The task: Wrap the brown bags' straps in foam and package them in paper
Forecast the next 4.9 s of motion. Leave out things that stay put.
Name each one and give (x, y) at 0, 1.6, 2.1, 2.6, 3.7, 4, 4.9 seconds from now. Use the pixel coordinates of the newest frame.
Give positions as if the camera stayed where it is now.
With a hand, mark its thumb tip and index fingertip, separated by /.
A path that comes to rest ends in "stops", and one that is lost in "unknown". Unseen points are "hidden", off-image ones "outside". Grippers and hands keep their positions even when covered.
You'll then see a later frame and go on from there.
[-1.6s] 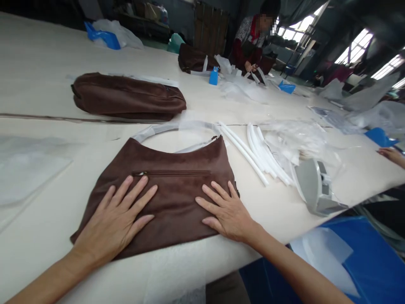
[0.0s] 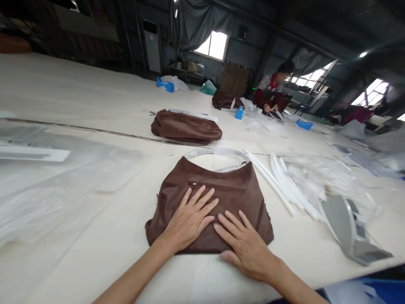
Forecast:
brown leather handbag: (212, 203) (222, 216) (222, 216) (222, 216) (215, 195) (215, 190) (224, 195)
white foam sheet: hidden (20, 212) (65, 236) (139, 274) (209, 230) (212, 231) (217, 234)
white foam tube: (271, 184) (271, 184) (271, 184) (271, 184) (271, 184) (271, 184) (290, 228)
left hand: (210, 218)/(218, 201) (96, 184)/(109, 177) unknown

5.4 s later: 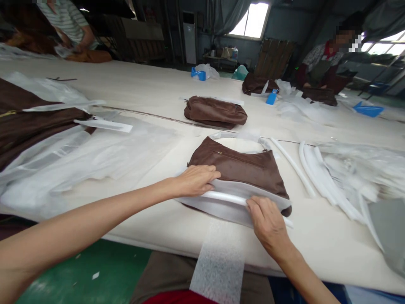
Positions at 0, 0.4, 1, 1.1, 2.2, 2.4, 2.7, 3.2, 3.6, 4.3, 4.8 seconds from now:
brown leather handbag: (239, 171) (233, 172) (238, 184) (239, 184) (230, 180) (225, 181) stops
white foam sheet: (231, 203) (226, 203) (218, 213) (216, 212) (222, 210) stops
translucent white paper strip: (220, 258) (220, 258) (220, 258) (220, 258) (220, 258) (220, 258) (243, 127) (237, 131) (237, 132) (230, 147) (235, 170)
left hand: (211, 186)/(211, 184) (208, 191)/(209, 188) (200, 192)/(201, 195) (194, 191)/(197, 193) (226, 215)/(239, 191) (224, 213)/(239, 189) (221, 213)/(238, 188) (224, 196)/(235, 190) (222, 198)/(234, 193) (224, 207)/(238, 189) (223, 199)/(227, 185)
right hand: (251, 208)/(244, 203) (255, 204)/(253, 192) (261, 222)/(244, 209) (261, 221)/(244, 209) (262, 224)/(242, 210) (258, 189)/(249, 179) (248, 142)/(250, 142) (241, 137)/(243, 140) (242, 136)/(242, 136) (239, 163)/(233, 154) (239, 184)/(230, 173)

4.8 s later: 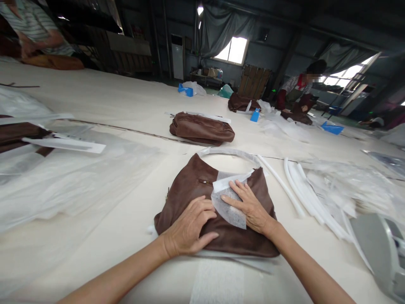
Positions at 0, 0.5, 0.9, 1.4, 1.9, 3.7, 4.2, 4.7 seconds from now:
translucent white paper strip: (229, 201) (230, 208) outside (227, 223) (224, 216) hidden hidden (225, 206)
left hand: (216, 234)/(220, 216) (218, 226)/(226, 223) (220, 230)/(224, 223) (213, 224)/(227, 221) (216, 213)/(212, 214) unknown
right hand: (232, 211)/(222, 200) (255, 276)/(232, 257) outside (233, 209)/(239, 220) (230, 206)/(237, 216) outside outside outside

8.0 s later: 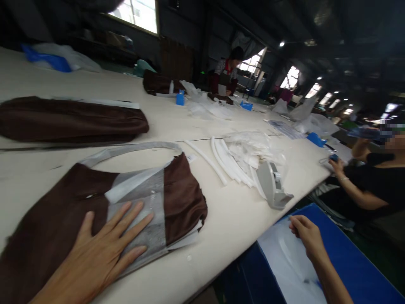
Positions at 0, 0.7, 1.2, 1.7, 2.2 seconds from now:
translucent white paper strip: (138, 220) (143, 232) (142, 232) (141, 227) (137, 231)
left hand: (141, 243)/(153, 218) (145, 257)/(150, 220) (144, 258)/(149, 220) (143, 258)/(150, 220) (125, 244)/(137, 229)
right hand: (288, 211)/(289, 221) (118, 226)/(126, 231) (126, 211)/(134, 209) (127, 184)/(140, 178) (140, 201)/(130, 184)

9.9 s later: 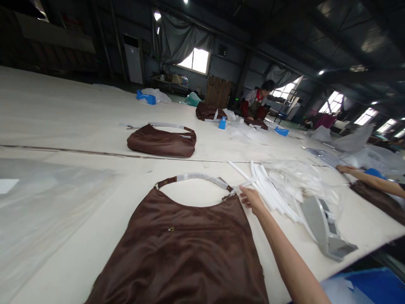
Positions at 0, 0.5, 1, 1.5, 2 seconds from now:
brown leather handbag: (184, 253) (188, 240) (197, 228) (194, 235) (188, 249)
right hand: (238, 186)/(241, 191) (233, 180)/(235, 185) (236, 181)/(233, 184) (234, 178)/(235, 183) (239, 187)/(236, 189)

